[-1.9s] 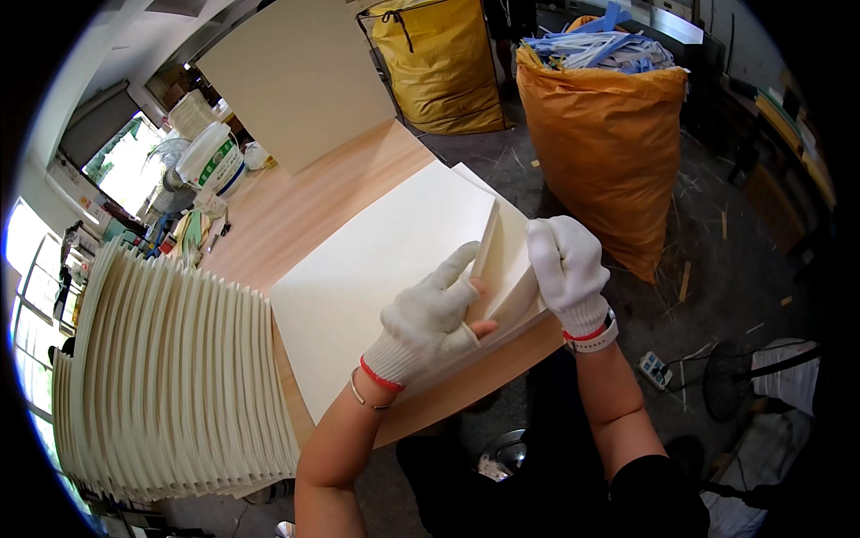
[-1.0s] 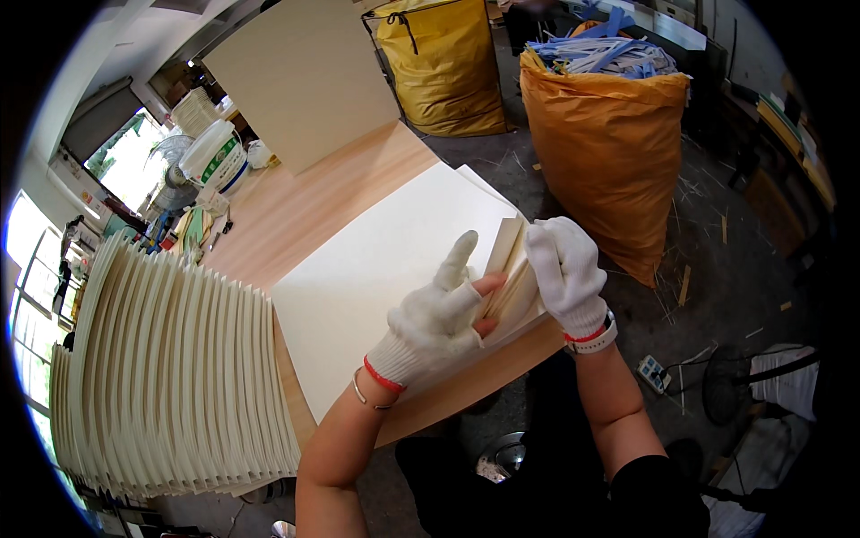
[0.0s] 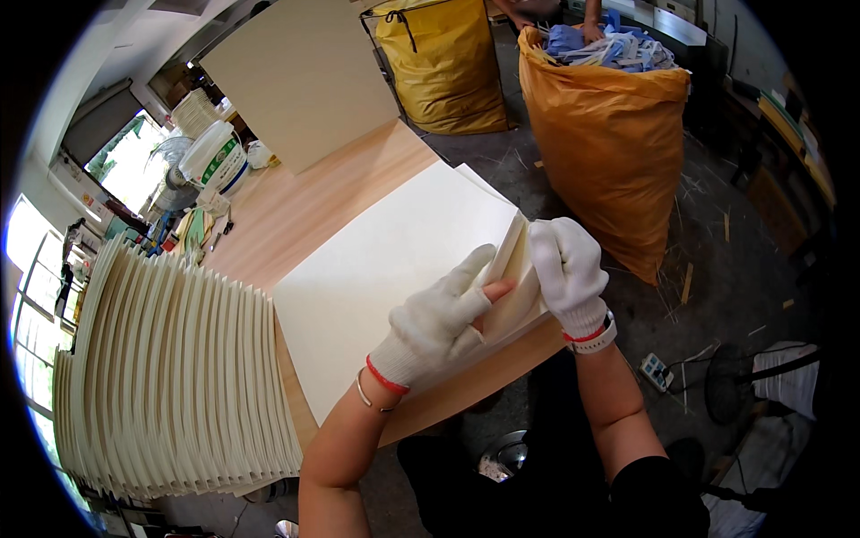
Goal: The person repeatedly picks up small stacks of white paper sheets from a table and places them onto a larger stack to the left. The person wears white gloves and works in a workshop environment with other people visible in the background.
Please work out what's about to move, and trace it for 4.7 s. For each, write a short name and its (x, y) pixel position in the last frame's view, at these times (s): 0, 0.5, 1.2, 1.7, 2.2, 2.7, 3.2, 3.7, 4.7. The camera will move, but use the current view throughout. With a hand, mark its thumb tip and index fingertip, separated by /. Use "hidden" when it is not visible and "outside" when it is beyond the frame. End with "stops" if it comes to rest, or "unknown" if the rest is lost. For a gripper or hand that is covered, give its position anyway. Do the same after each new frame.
right hand: (531, 247)/(528, 221) (530, 253)/(529, 231) (530, 253)/(527, 230) (530, 251)/(529, 223) (529, 248)/(533, 220) (530, 251)/(530, 223) (531, 249)/(526, 228) (535, 250)/(532, 230) (531, 241)/(531, 241)

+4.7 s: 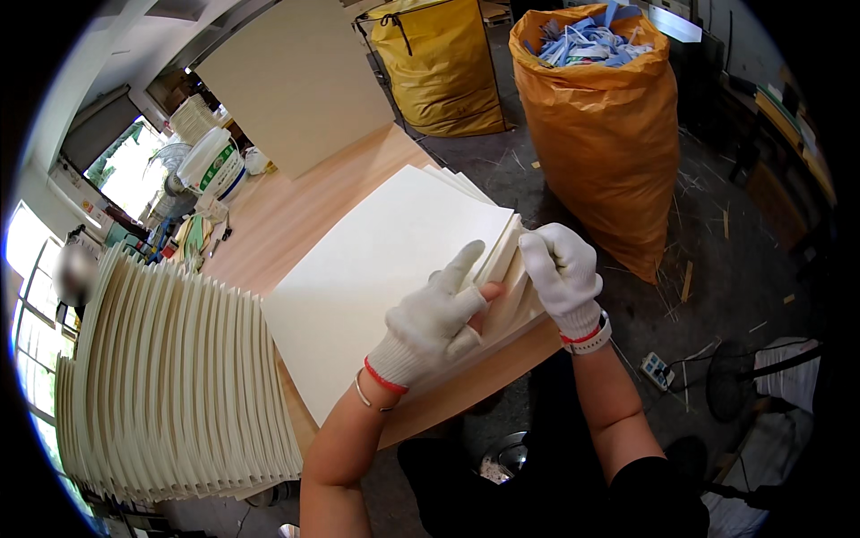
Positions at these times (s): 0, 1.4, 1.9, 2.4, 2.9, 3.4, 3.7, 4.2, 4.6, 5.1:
fanned batch of white paper sheets: (383, 277) (387, 286) (369, 291) (310, 294) (44, 358) (78, 358) (81, 367) (81, 367) hidden hidden
small stack of white paper sheets: hidden hidden (311, 520) (311, 520) (311, 520) (311, 520) (311, 520) (311, 520) (362, 301) (394, 279)
left hand: (474, 322)/(500, 284) (501, 399)/(501, 348) (272, 391)/(314, 359) (240, 421)/(245, 388) unknown
right hand: (522, 244)/(522, 244) (485, 346)/(477, 323) (493, 312)/(471, 313) (506, 258)/(474, 236) (55, 243)/(57, 240) (75, 285)/(80, 287) (156, 289)/(166, 300) (554, 289)/(556, 272) (508, 285)/(535, 279) (513, 251)/(510, 229)

